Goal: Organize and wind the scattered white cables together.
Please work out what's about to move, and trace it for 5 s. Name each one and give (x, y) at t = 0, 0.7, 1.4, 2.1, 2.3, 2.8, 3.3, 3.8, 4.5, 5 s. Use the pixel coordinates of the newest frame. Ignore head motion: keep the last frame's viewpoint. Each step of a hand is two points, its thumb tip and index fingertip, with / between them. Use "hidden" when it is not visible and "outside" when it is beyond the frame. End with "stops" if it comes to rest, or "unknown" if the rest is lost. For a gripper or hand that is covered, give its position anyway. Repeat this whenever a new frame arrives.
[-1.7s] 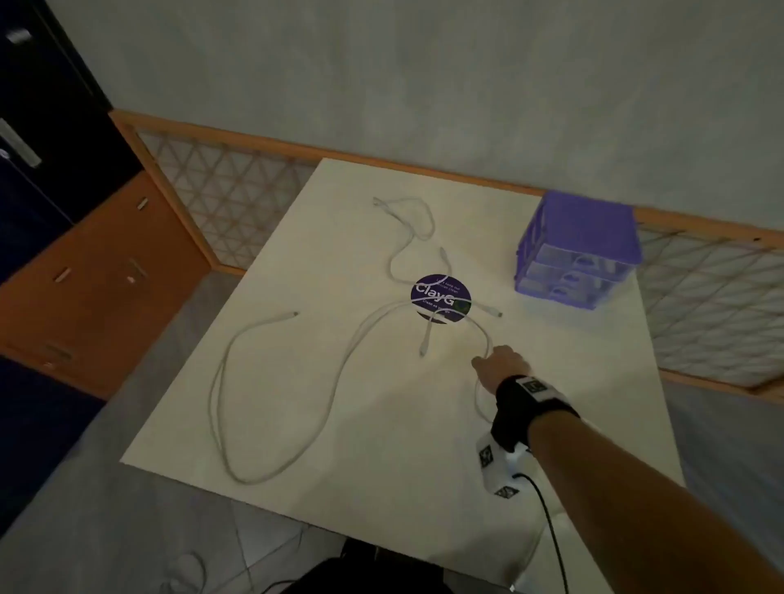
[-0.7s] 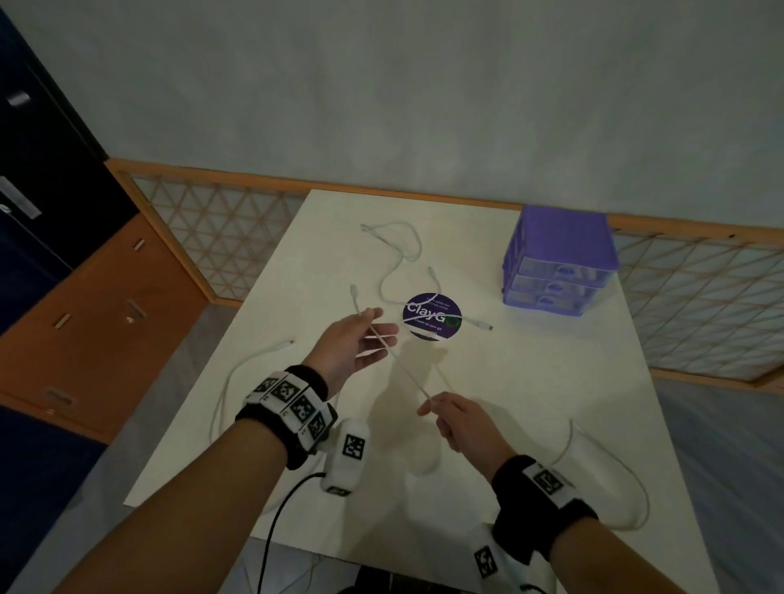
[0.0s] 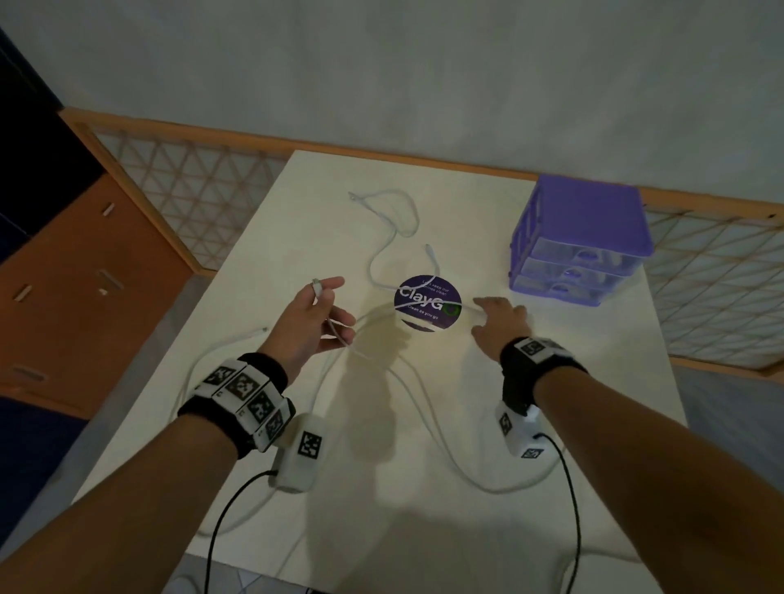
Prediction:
white cables: (374, 349) (405, 340) (389, 327) (354, 325) (358, 329) (399, 319) (443, 317) (454, 306) (459, 255) (449, 253)
left hand: (329, 288)/(346, 280) (370, 273)/(386, 286) (376, 277)/(406, 287) (327, 250)/(336, 268) (328, 255)/(343, 272) (366, 263)/(373, 272) (429, 266)/(454, 275) (435, 222)/(440, 229) (359, 273)/(360, 352) (411, 256)/(404, 228)
right hand: (480, 326)/(478, 300) (473, 338)/(472, 323) (403, 314)/(413, 306) (423, 283)/(433, 303) (425, 272)/(434, 293) (454, 268)/(441, 266) (449, 312)/(429, 312) (461, 318)/(473, 372) (511, 241)/(513, 286) (488, 250)/(487, 279)

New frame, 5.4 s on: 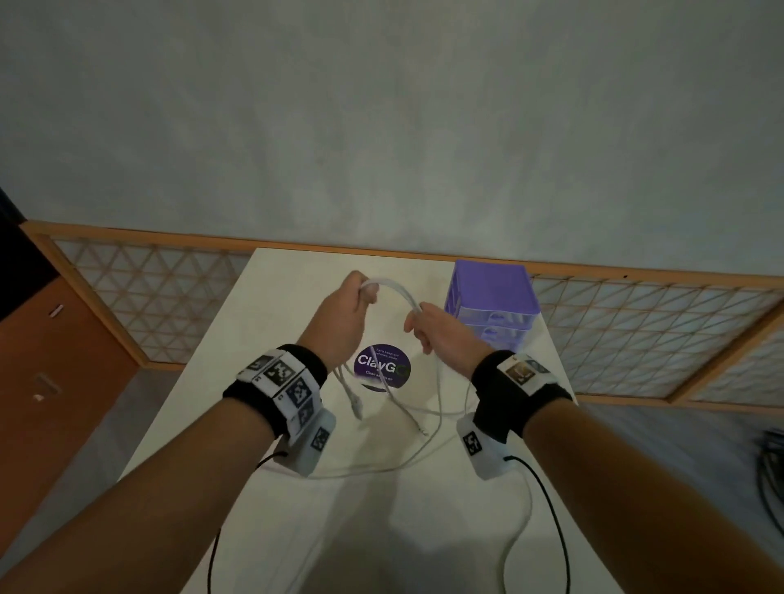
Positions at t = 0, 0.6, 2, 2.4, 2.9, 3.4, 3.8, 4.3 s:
white cables: (392, 289) (408, 271) (405, 267) (415, 269) (401, 287) (422, 296) (423, 315) (431, 343)
left hand: (373, 280)/(371, 300) (405, 302)/(413, 290) (374, 319)/(359, 349) (369, 353)/(359, 377) (351, 368)/(344, 392) (357, 379)/(341, 406) (340, 366)/(321, 382) (327, 342)/(308, 363)
right hand: (413, 318)/(408, 334) (435, 227)/(420, 238) (461, 181)/(449, 173) (464, 180)/(473, 170) (462, 186)/(463, 198) (500, 199)/(518, 203) (528, 243)/(529, 250) (549, 325)/(543, 326)

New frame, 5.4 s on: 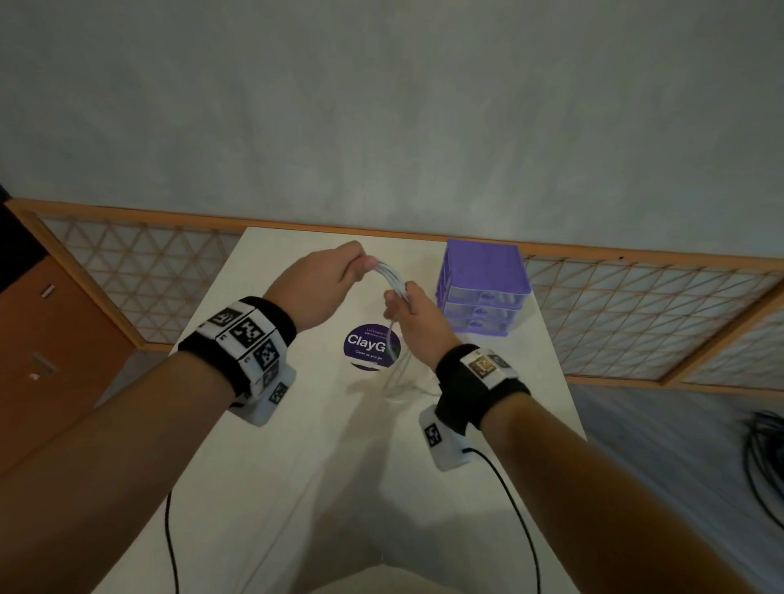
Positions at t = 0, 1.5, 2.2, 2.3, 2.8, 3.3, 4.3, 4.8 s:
white cables: (391, 282) (396, 290) (400, 302) (397, 298) (407, 300) (410, 301) (397, 286) (398, 323)
left hand: (373, 253)/(357, 274) (390, 321)/(373, 338) (404, 338)/(385, 360) (396, 332)/(376, 345) (400, 310)/(399, 338) (396, 332)/(388, 353) (390, 270)/(389, 302) (393, 277)/(402, 293)
right hand: (386, 291)/(389, 304) (440, 261)/(444, 264) (448, 236)/(445, 263) (451, 232)/(448, 259) (464, 224)/(459, 249) (476, 234)/(464, 260) (394, 285)/(391, 307) (365, 329)/(360, 323)

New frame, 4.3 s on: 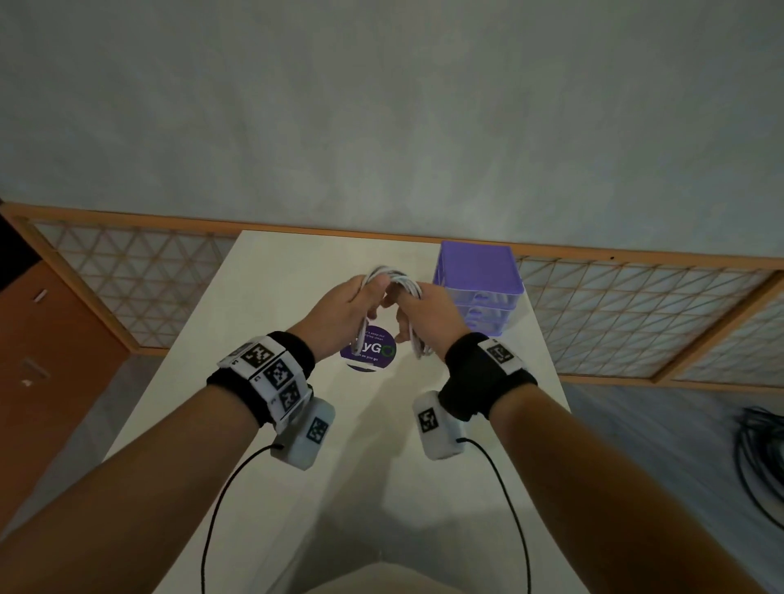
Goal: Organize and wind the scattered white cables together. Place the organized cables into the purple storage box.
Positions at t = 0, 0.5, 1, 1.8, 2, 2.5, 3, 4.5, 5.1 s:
white cables: (392, 288) (393, 324) (388, 325) (439, 330) (472, 340) (506, 324) (495, 319) (468, 311) (471, 317)
clear drawer of purple storage box: (480, 315) (480, 315) (480, 315) (480, 315) (480, 315) (480, 315) (469, 310) (462, 333) (462, 333)
left hand: (385, 272)/(384, 303) (388, 278)/(397, 294) (408, 284)/(383, 290) (451, 305)/(432, 306) (463, 293)/(454, 308) (453, 291)/(472, 276) stops
right hand: (389, 286)/(386, 309) (361, 330)/(356, 325) (362, 348)/(375, 349) (408, 350)/(422, 359) (446, 347)/(455, 362) (480, 318)/(481, 336) (470, 305)/(464, 320) (460, 316)/(461, 320) (457, 324)/(492, 313)

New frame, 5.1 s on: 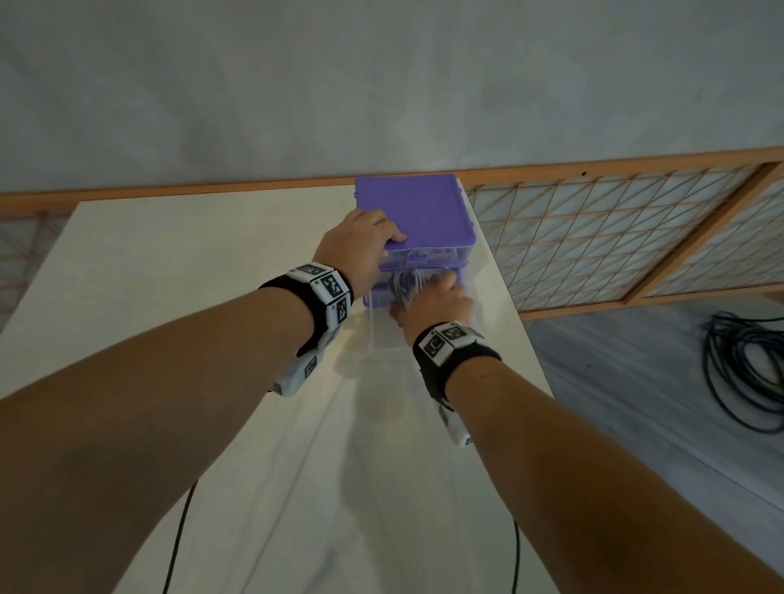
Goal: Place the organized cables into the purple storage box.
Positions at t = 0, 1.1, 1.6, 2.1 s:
clear drawer of purple storage box: (394, 316) (399, 296) (398, 285) (413, 287)
left hand: (380, 251)/(398, 231) (369, 253)/(395, 227) (371, 256)/(394, 226) (395, 302)/(365, 229)
right hand: (391, 300)/(439, 277) (410, 319)/(406, 300) (412, 292)/(404, 278) (456, 296)/(468, 225)

